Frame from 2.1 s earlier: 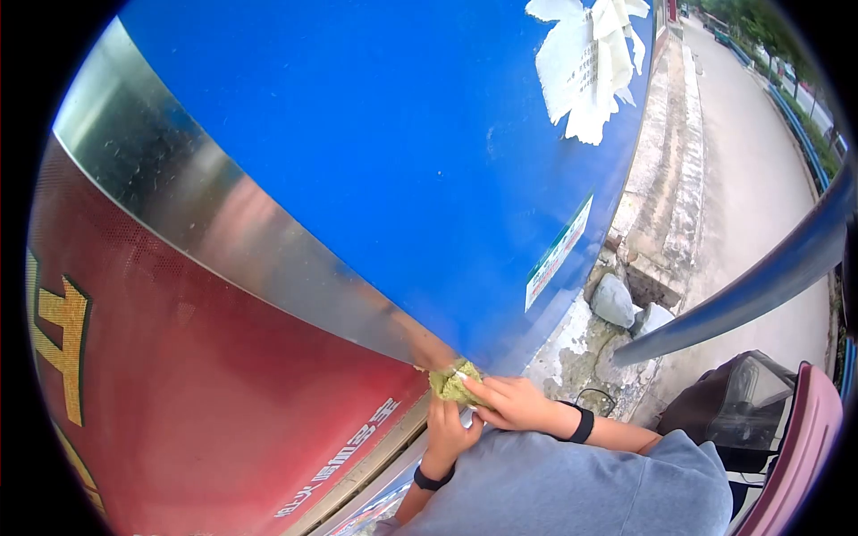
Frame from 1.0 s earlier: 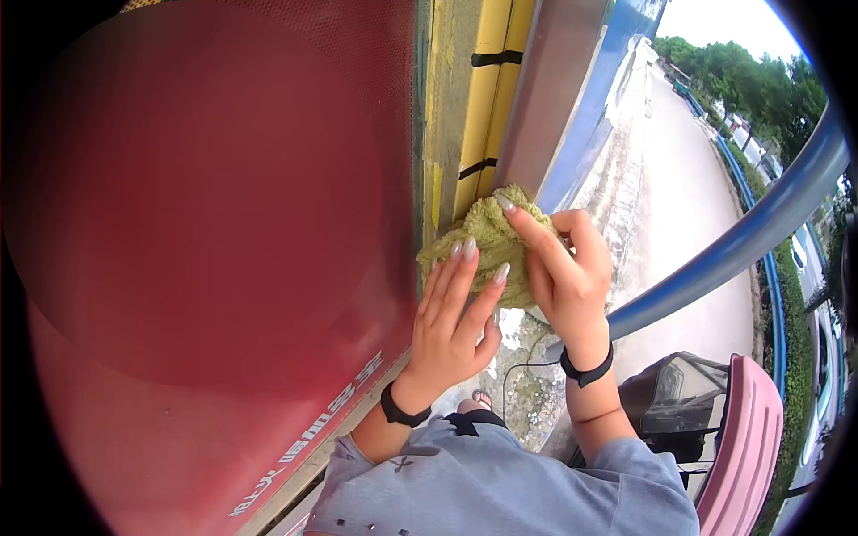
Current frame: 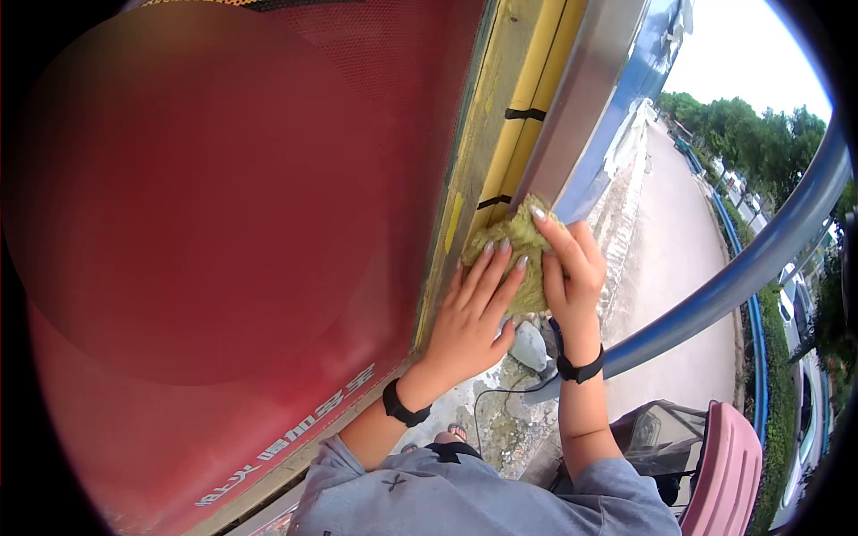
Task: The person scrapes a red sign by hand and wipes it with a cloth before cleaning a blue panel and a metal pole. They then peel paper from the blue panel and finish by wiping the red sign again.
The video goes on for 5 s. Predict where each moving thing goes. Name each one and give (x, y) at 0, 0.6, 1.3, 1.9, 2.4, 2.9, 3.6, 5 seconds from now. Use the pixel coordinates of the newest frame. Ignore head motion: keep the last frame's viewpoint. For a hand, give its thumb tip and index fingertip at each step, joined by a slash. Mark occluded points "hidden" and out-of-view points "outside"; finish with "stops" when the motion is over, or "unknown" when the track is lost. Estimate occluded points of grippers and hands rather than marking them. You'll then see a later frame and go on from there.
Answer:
green cloth: (512, 255) (510, 254) (487, 294) (471, 323) (523, 290) (530, 269) (535, 268) (491, 370)
torn white paper: (627, 139) (627, 139) (627, 139) (627, 139) (631, 132) (645, 123) (626, 133) (618, 160)
left hand: (510, 319)/(520, 263) (515, 316)/(524, 276) (488, 349)/(496, 316) (469, 355)/(480, 342) (518, 318)/(532, 297) (528, 292)/(540, 279) (529, 290)/(544, 275) (479, 377)/(480, 360)
right hand: (549, 247)/(539, 215) (525, 303)/(542, 264) (495, 347)/(511, 312) (525, 331)/(527, 304) (629, 164)/(633, 139) (640, 120)/(650, 94) (645, 121)/(648, 92) (567, 302)/(556, 301)

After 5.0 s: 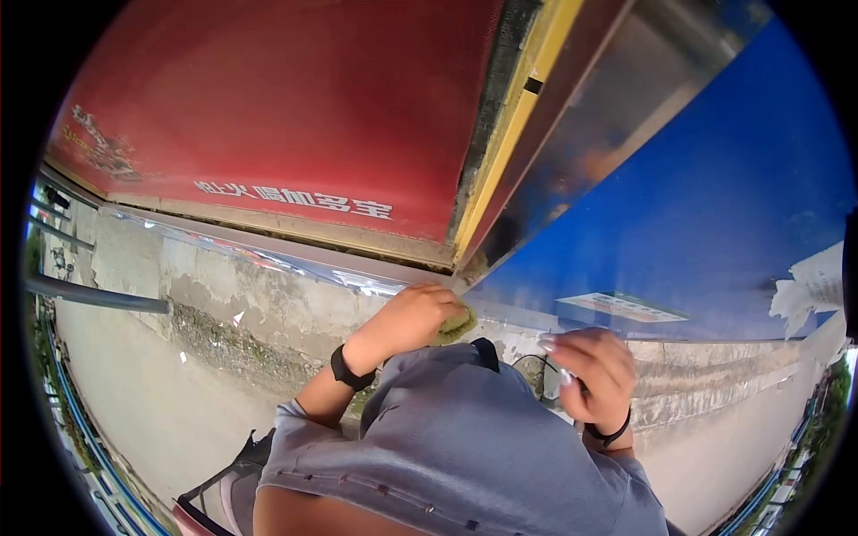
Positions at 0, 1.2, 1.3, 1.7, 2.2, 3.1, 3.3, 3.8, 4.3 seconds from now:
green cloth: (454, 326) (286, 246) (279, 243) (293, 251) (271, 245) (236, 271) (238, 270) (248, 254) (242, 241)
left hand: (437, 316)/(459, 307) (274, 276)/(282, 262) (268, 275)/(274, 259) (282, 280)/(291, 266) (262, 278)/(267, 260) (214, 263)/(204, 242) (231, 277)/(229, 253) (238, 271)/(239, 257) (231, 245)/(236, 233)
right hand: (566, 365)/(554, 347) (295, 263)/(285, 248) (283, 262)/(275, 246) (303, 269)/(296, 255) (278, 262)/(269, 248) (247, 267)/(246, 263) (246, 265)/(243, 257) (195, 313)/(179, 284) (228, 348)/(210, 331)

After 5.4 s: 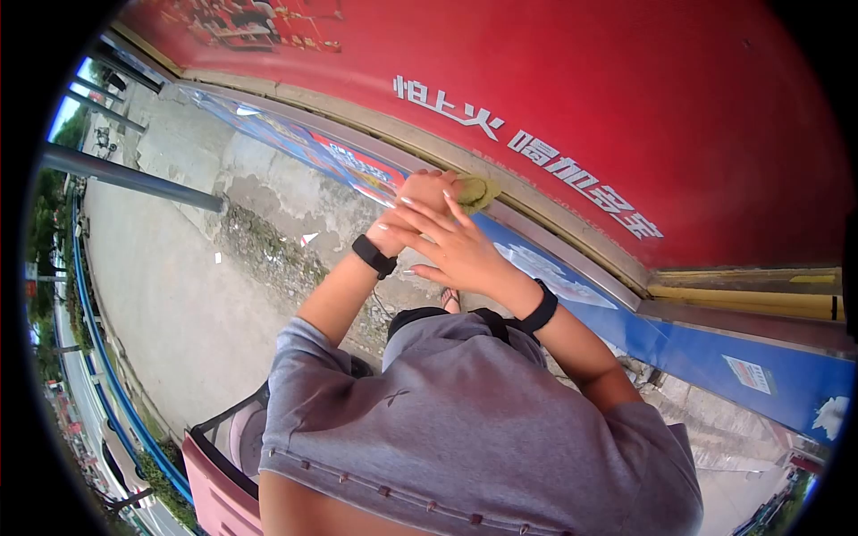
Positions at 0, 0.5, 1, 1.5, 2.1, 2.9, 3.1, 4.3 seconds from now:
green cloth: (473, 193) (487, 213) (479, 228) (480, 224) (477, 226) (494, 216) (490, 220) (471, 248)
left hand: (451, 201)/(456, 190) (466, 227)/(472, 211) (456, 236)/(459, 224) (457, 232)/(459, 221) (455, 232)/(457, 223) (465, 233)/(476, 217) (471, 265)/(484, 251) (473, 282)/(518, 252)
right hand: (416, 267)/(398, 216) (432, 290)/(411, 243) (429, 291)/(412, 267) (417, 282)/(412, 268) (451, 270)/(452, 254) (459, 282)/(450, 246) (468, 263)/(451, 233) (499, 262)/(501, 255)

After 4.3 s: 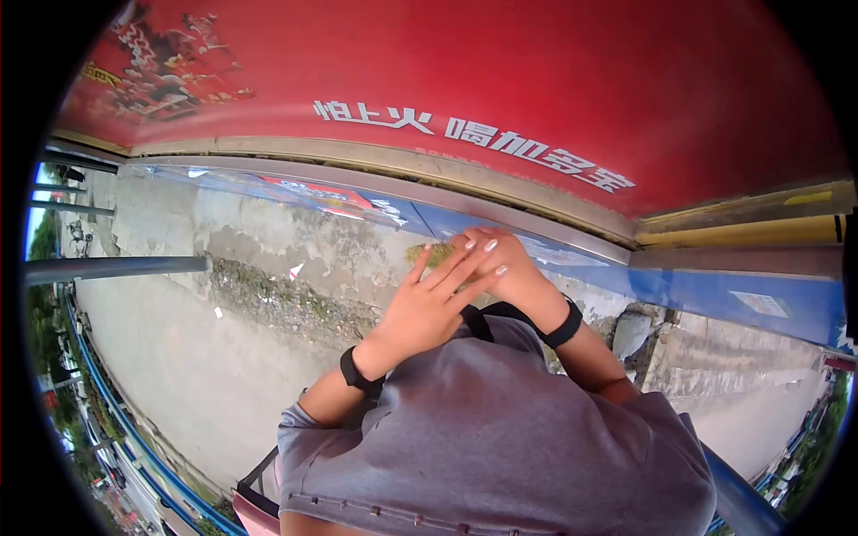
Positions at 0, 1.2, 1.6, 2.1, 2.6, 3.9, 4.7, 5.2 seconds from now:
green cloth: (432, 255) (486, 297) (484, 297) (485, 293) (479, 291) (467, 279) (424, 356) (461, 418)
left hand: (440, 292)/(475, 249) (471, 296)/(509, 290) (485, 299)/(524, 284) (479, 289)/(510, 284) (464, 469)/(530, 474) (448, 277)/(453, 264) (409, 354)/(409, 354) (445, 417)/(445, 417)
right hand: (464, 261)/(465, 253) (497, 274)/(496, 268) (495, 286)/(494, 281) (500, 285)/(504, 281) (503, 290)/(503, 285) (466, 261)/(464, 234) outside outside

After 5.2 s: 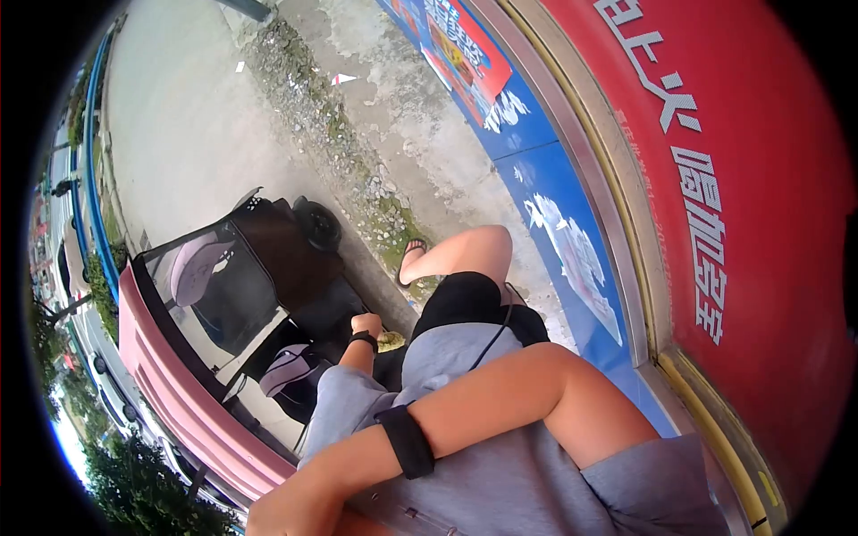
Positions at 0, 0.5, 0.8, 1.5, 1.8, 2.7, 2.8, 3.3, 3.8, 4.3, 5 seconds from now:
green cloth: (387, 340) (358, 250) (328, 147) (278, 62) (254, 63) hidden hidden hidden hidden hidden hidden
left hand: (375, 329)/(373, 328) (347, 242)/(341, 240) (309, 140)/(309, 142) (264, 63)/(264, 69) (244, 60)/(245, 60) unknown
right hand: outside (199, 475)/(216, 468) unknown

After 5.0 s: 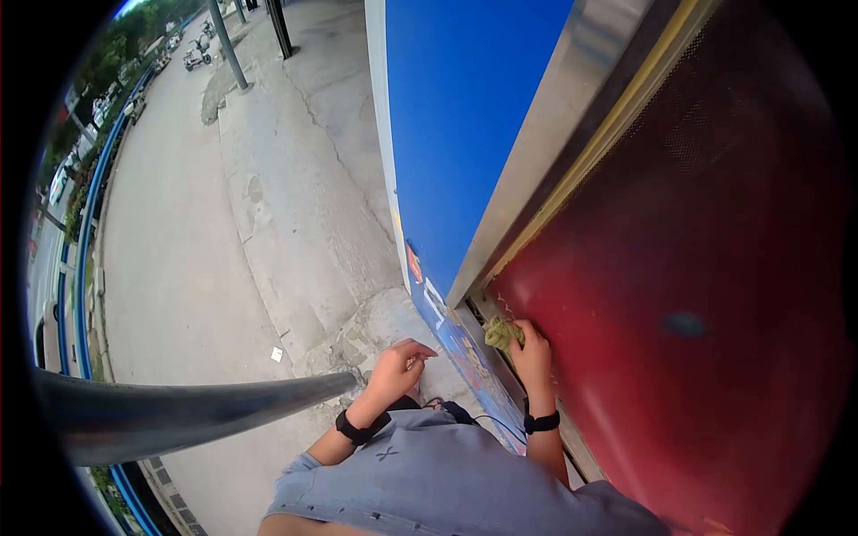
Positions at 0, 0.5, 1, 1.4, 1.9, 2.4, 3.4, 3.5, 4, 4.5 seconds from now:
green cloth: (503, 334) (514, 336) (461, 230) (451, 255) (386, 145) (401, 180) (464, 237) (466, 238) (434, 136) (398, 183)
left hand: (420, 360)/(431, 356) (494, 370)/(506, 351) (423, 248)/(437, 232) (408, 250)/(425, 241) (375, 196)/(381, 185) (360, 197)/(372, 172) (204, 245)/(191, 245) (189, 265)/(184, 247) (123, 129)/(110, 105) (128, 200)/(104, 197)
right hand: (512, 339)/(516, 322) (530, 348)/(540, 328) (471, 230)/(483, 206) (456, 266)/(456, 241) (379, 153)/(375, 119) (382, 203)/(386, 182) (458, 254)/(455, 220) (459, 258)/(456, 222) (423, 154)/(414, 116) (382, 201)/(380, 177)

